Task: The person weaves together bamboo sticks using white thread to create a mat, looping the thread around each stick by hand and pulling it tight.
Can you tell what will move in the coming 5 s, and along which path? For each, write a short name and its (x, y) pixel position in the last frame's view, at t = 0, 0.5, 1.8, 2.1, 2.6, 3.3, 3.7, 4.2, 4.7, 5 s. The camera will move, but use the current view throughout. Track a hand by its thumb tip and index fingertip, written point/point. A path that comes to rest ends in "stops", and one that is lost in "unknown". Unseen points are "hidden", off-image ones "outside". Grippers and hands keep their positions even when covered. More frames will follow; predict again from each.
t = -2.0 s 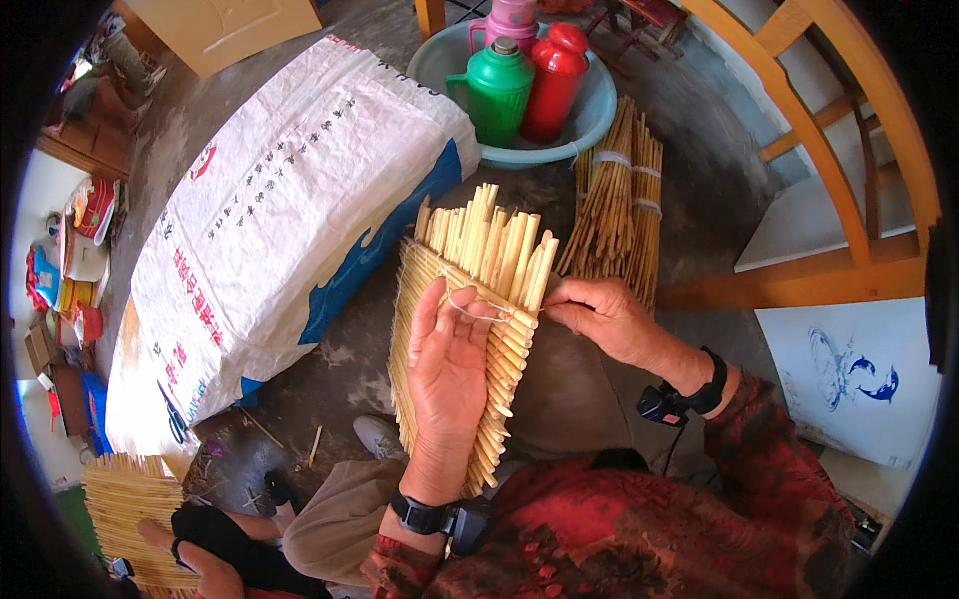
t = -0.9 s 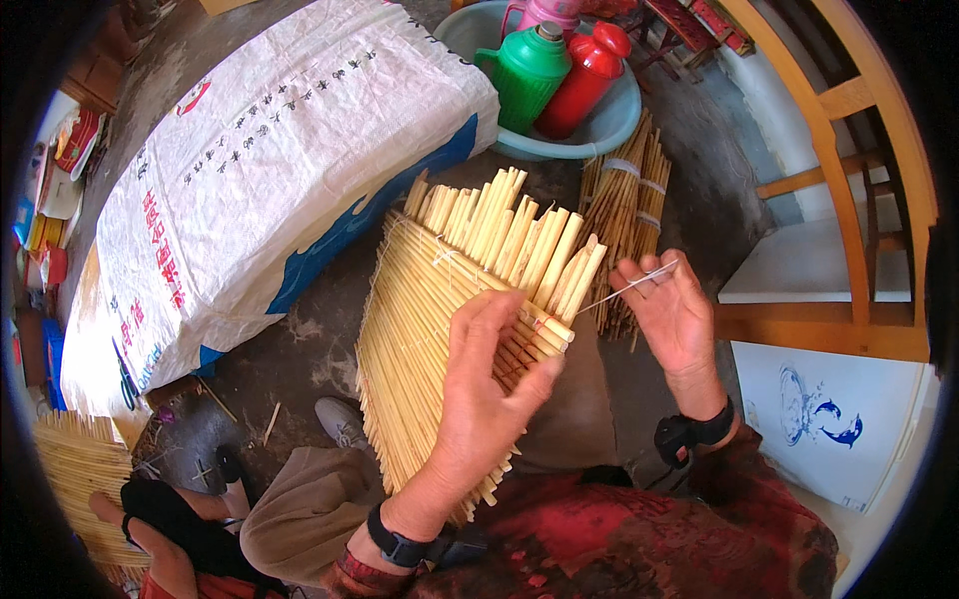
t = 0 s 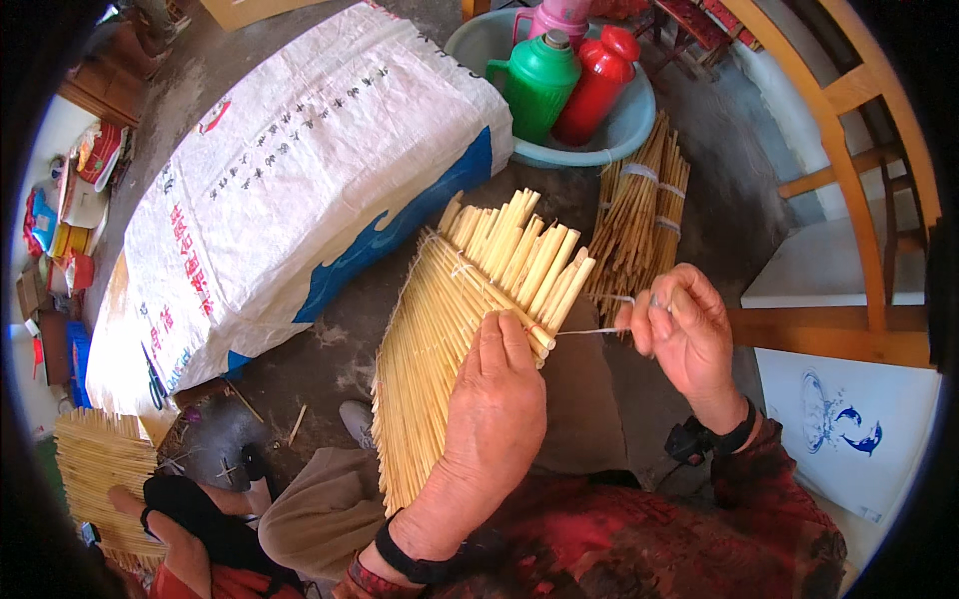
bamboo stick mat: (454, 332) (442, 426) (436, 433) (428, 426) (434, 379) (374, 417) (366, 402) stops
white thread with needle: (593, 331) (577, 479) (606, 422) (619, 432) (613, 439) (443, 369) (479, 297) (494, 291) (507, 275) (493, 298)
left hand: (515, 371)/(504, 323) (496, 497)/(492, 477) (502, 482)/(497, 454) (487, 465)/(479, 431) (429, 405)/(412, 382) (293, 378)/(275, 349) (284, 370)/(276, 341) (254, 353)/(267, 358) (261, 359)/(267, 346) (264, 365)/(265, 342)
right hand: (683, 293)/(662, 303) (568, 467)/(553, 453) (574, 493)/(572, 489) (569, 506)/(570, 507) (457, 510)/(479, 504) (603, 379)/(597, 385) (679, 305)/(679, 310) (711, 311)/(711, 315) (741, 295)/(740, 293) (718, 311)/(718, 307)

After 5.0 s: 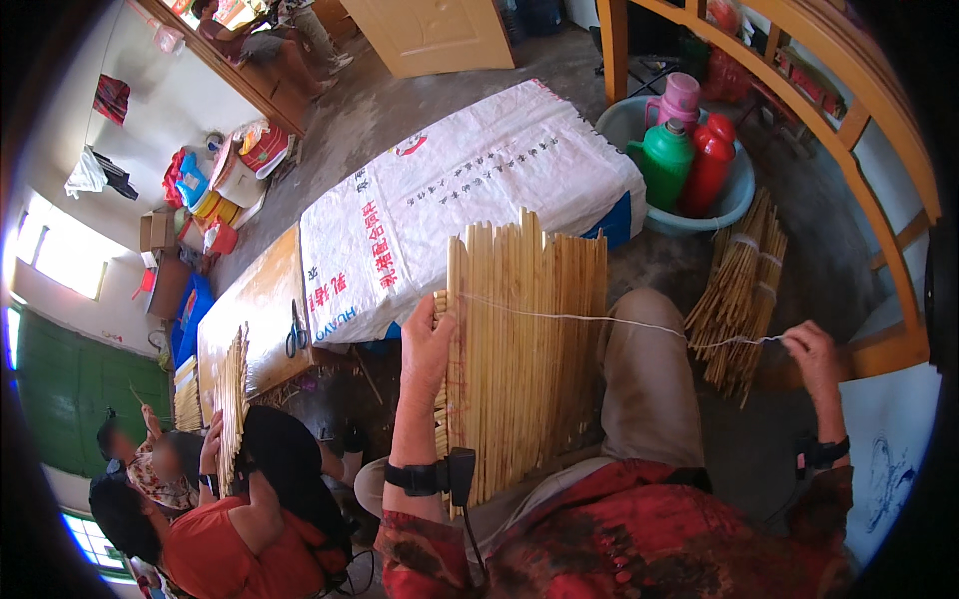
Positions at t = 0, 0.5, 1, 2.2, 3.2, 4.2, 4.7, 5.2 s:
bamboo stick mat: (518, 356) (533, 360) (536, 369) (532, 365) (525, 361) (530, 362) stops
white thread with needle: (622, 320) (575, 328) (547, 320) (495, 312) (497, 313) (504, 311) (500, 317) (497, 318)
left hand: (453, 312)/(456, 299) (465, 320)/(463, 292) (477, 327)/(477, 303) (471, 327)/(470, 312) (476, 327)/(474, 309) (478, 325)/(478, 314) stops
right hand: (791, 342)/(792, 339) (658, 345)/(654, 336) (565, 330)/(551, 317) (519, 322)/(504, 309) (524, 323)/(507, 310) (536, 320)/(516, 309) (527, 328)/(509, 313) (528, 330)/(503, 314)

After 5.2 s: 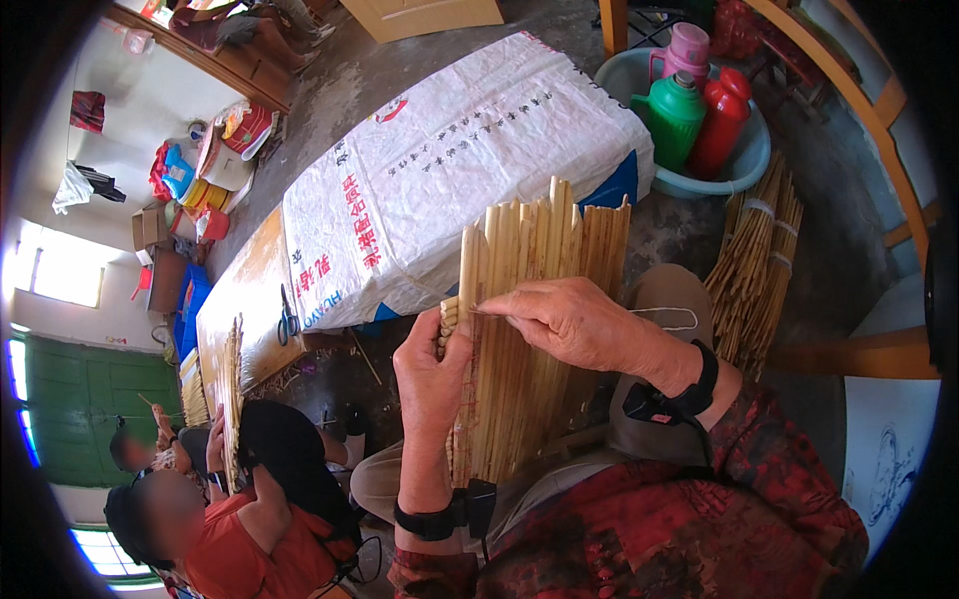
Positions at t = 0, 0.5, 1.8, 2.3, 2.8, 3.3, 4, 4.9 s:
bamboo stick mat: (527, 359) (526, 359) (634, 341) (644, 395) (650, 397) (663, 388) (677, 379) (688, 359)
white thread with needle: (479, 311) (479, 312) (647, 399) (704, 465) (707, 469) (708, 470) (697, 448) (690, 430)
left hand: (463, 324)/(458, 309) (461, 322)/(458, 307) (617, 407)/(604, 388) (652, 476)/(657, 446) (653, 482)/(668, 454) (660, 472)/(672, 445) (662, 461)/(673, 433) (655, 446)/(666, 416)
right hand: (517, 325)/(487, 306) (515, 324)/(486, 309) (666, 423)/(655, 404) (713, 480)/(708, 458) (718, 491)/(715, 468) (716, 492)/(717, 469) (702, 466)/(705, 443) (692, 448)/(695, 427)

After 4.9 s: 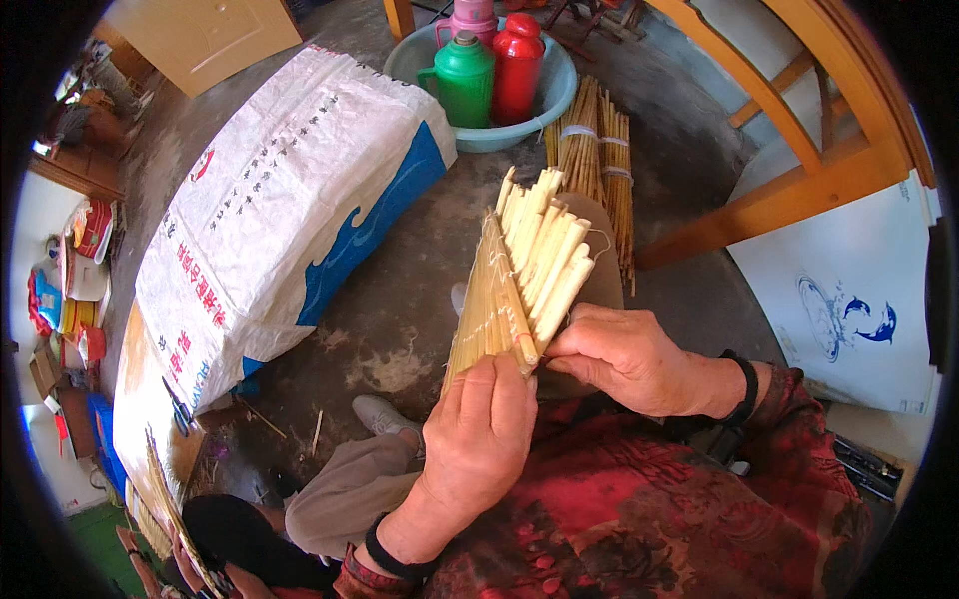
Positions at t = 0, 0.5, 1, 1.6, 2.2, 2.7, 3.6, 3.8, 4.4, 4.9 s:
bamboo stick mat: (509, 292) (490, 320) (486, 327) (482, 318) (475, 318) (483, 327) (490, 334) (489, 326) (488, 311) (479, 305)
white thread with needle: (542, 359) (570, 368) (583, 377) (572, 375) (558, 374) (578, 369) (589, 357) (591, 355) (512, 346) (430, 315)
left hand: (520, 389)/(508, 355) (528, 397)/(512, 373) (538, 401)/(525, 378) (518, 400)/(510, 376) (512, 396)/(503, 377) (543, 414)/(527, 374) (534, 433)/(530, 383) (541, 419)/(529, 370) (528, 384)/(519, 352) (456, 379)/(448, 340)
right hand: (555, 376)/(545, 354) (600, 391)/(583, 369) (616, 387)/(596, 371) (606, 388)/(584, 370) (592, 385)/(568, 367) (587, 378)/(572, 363) (604, 374)/(587, 367) (599, 365)/(580, 354) (561, 345)/(541, 344) (567, 306)/(541, 293)

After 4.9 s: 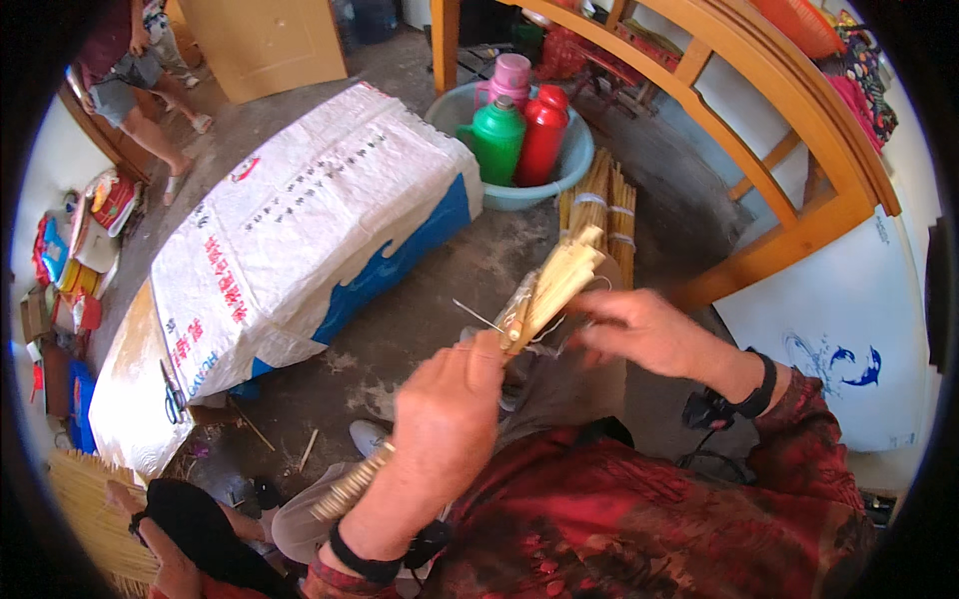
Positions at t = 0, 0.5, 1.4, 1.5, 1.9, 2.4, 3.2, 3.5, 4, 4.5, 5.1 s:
bamboo stick mat: (521, 314) (368, 375) (339, 428) (338, 427) (328, 421) (316, 423) (321, 415) (323, 413) (316, 409) (315, 404) (328, 389)
white thread with needle: (479, 317) (360, 339) (358, 420) (357, 419) (362, 351) (424, 243) (363, 280) (370, 271) (350, 274) (368, 263) (350, 330)
left hand: (491, 377)/(493, 339) (346, 392)/(348, 366) (352, 438)/(340, 416) (352, 434)/(340, 411) (361, 436)/(347, 417) (340, 406)/(328, 381) (342, 406)/(328, 383) (342, 397)/(326, 371) (358, 390)/(334, 373) (358, 396)/(336, 368) (307, 344)/(294, 318)
right hand: (587, 327)/(565, 318) (431, 287)/(428, 296) (334, 397)/(362, 407) (331, 390)/(362, 401) (326, 244)/(336, 269) (444, 47)/(438, 56) (332, 219)/(337, 222) (342, 163)/(344, 177) (258, 159)/(259, 174) (278, 179)/(285, 191) (369, 305)/(363, 308)

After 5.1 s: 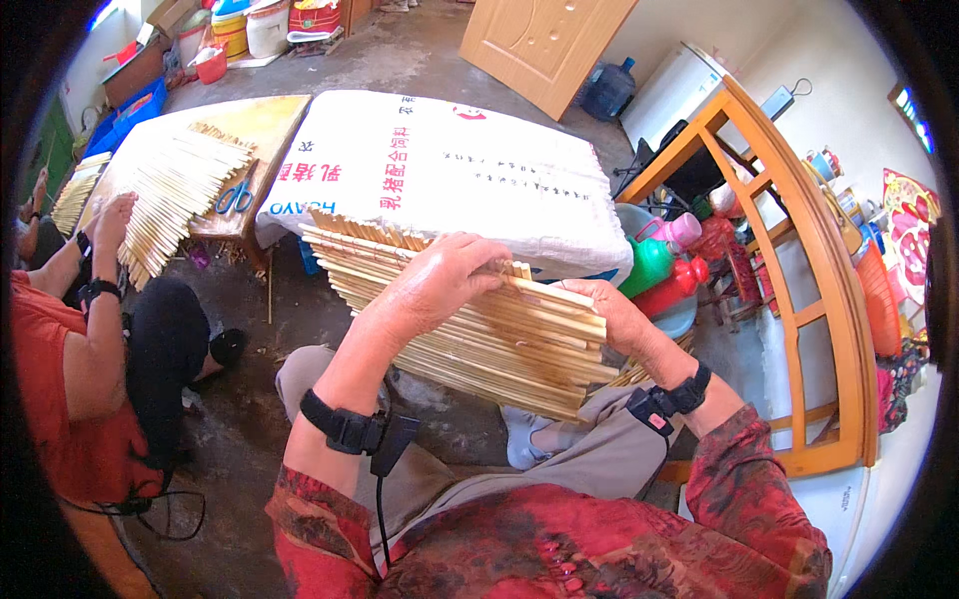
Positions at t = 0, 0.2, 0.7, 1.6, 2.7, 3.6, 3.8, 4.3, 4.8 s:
bamboo stick mat: (472, 329) (462, 346) (431, 380) (436, 372) (423, 384) (422, 386) (423, 384) (425, 383) (416, 379)
white thread with needle: (518, 304) (506, 318) (466, 361) (491, 360) (489, 381) (488, 383) (489, 384) (491, 380) (486, 388)
left hand: (493, 283)/(502, 258) (477, 318)/(489, 287) (452, 461)/(449, 428) (459, 465)/(475, 453) (429, 458)/(430, 447) (432, 462)/(433, 446) (432, 459)/(435, 446) (432, 457)/(435, 445) (446, 448)/(446, 437)
right hand: (558, 301)/(537, 298) (540, 318)/(518, 321) (484, 407)/(460, 403) (537, 352)/(537, 397) (510, 445)/(497, 450) (503, 447)/(490, 454) (503, 447)/(489, 454) (503, 442)/(491, 450) (527, 459)/(507, 446)

